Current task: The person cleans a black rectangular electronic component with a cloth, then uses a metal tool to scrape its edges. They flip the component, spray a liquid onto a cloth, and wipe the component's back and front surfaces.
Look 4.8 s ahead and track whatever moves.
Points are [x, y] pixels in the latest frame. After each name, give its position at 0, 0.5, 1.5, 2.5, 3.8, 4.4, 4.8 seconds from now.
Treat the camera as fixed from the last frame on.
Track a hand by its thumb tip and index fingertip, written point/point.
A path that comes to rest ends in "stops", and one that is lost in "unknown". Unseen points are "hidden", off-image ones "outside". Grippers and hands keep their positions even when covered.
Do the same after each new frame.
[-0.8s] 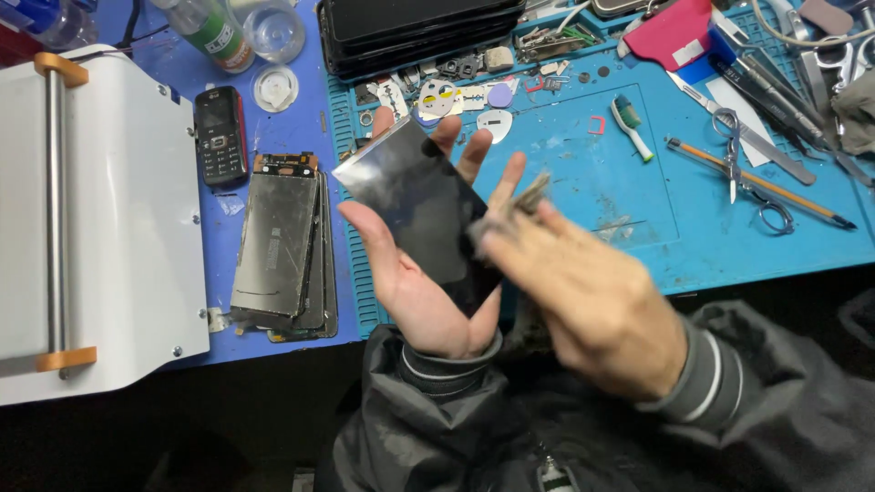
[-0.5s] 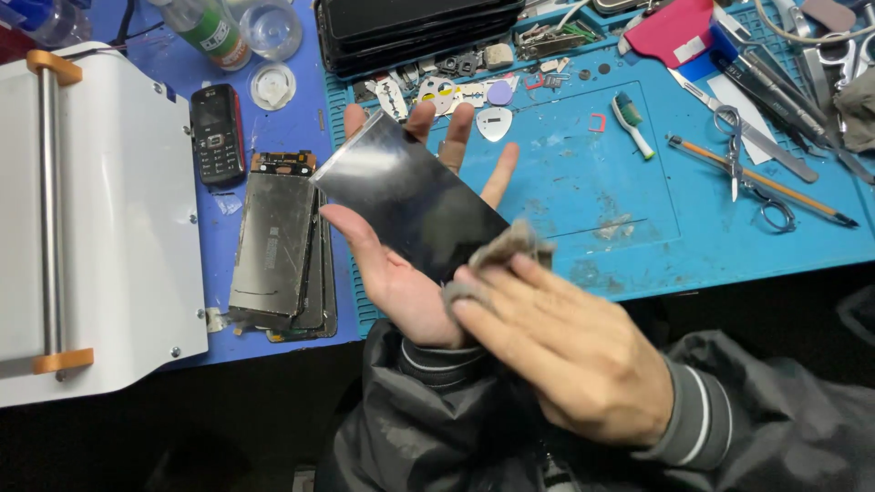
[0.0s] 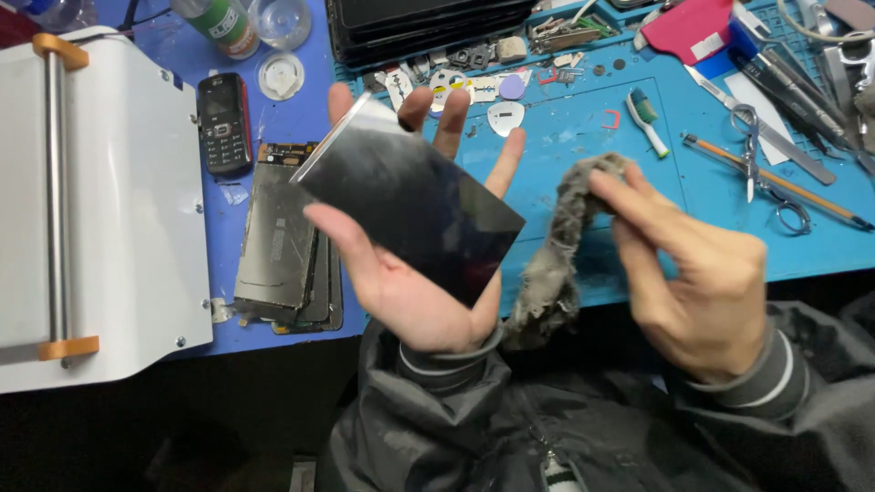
black rectangular LCD panel: [409, 200] [450, 188] [447, 192] [480, 195] [472, 194] stops
grey cleaning cloth: [561, 253] [565, 241] [564, 252] [626, 215] [519, 263] [540, 223] [522, 265]
left hand: [318, 211]/[348, 100] [357, 186]/[399, 78] [358, 188]/[395, 82] [380, 175]/[448, 66] [388, 177]/[436, 91] [386, 182]/[436, 91] [382, 184]/[429, 94]
right hand: [614, 232]/[596, 178] [574, 237]/[572, 225] [580, 225]/[562, 210] [660, 186]/[631, 144] [553, 282]/[531, 257] [562, 263]/[537, 241] [559, 289]/[533, 264]

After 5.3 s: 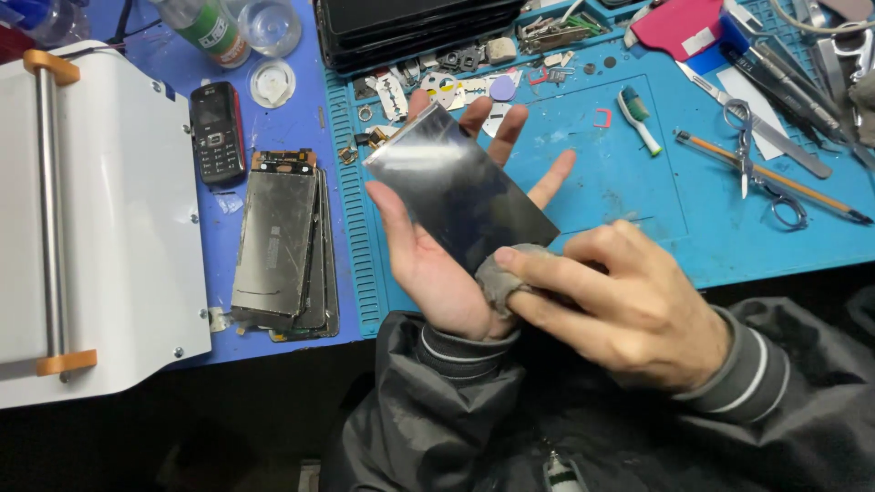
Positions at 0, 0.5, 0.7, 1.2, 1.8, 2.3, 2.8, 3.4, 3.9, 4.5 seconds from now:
black rectangular LCD panel: [461, 197] [453, 195] [459, 198] [460, 191] [444, 184] [450, 169] [465, 173] [474, 174] [451, 177] [577, 210]
grey cleaning cloth: [505, 279] [502, 278] [507, 258] [517, 281] [506, 287] [517, 281] [478, 238] [476, 231] [615, 284] [691, 282]
left hand: [369, 191]/[420, 98] [365, 186]/[410, 97] [370, 183]/[416, 99] [377, 173]/[421, 93] [372, 181]/[434, 102] [386, 182]/[462, 105] [414, 193]/[503, 132] [421, 203]/[504, 174] [373, 194]/[428, 98] [587, 281]/[605, 282]
right hand: [544, 293]/[520, 276] [542, 295]/[517, 274] [542, 294]/[522, 274] [551, 300]/[529, 291] [536, 310]/[511, 293] [549, 302]/[528, 286] [504, 263]/[486, 244] [501, 261]/[479, 239] [630, 296]/[603, 263] [674, 195]/[665, 193]

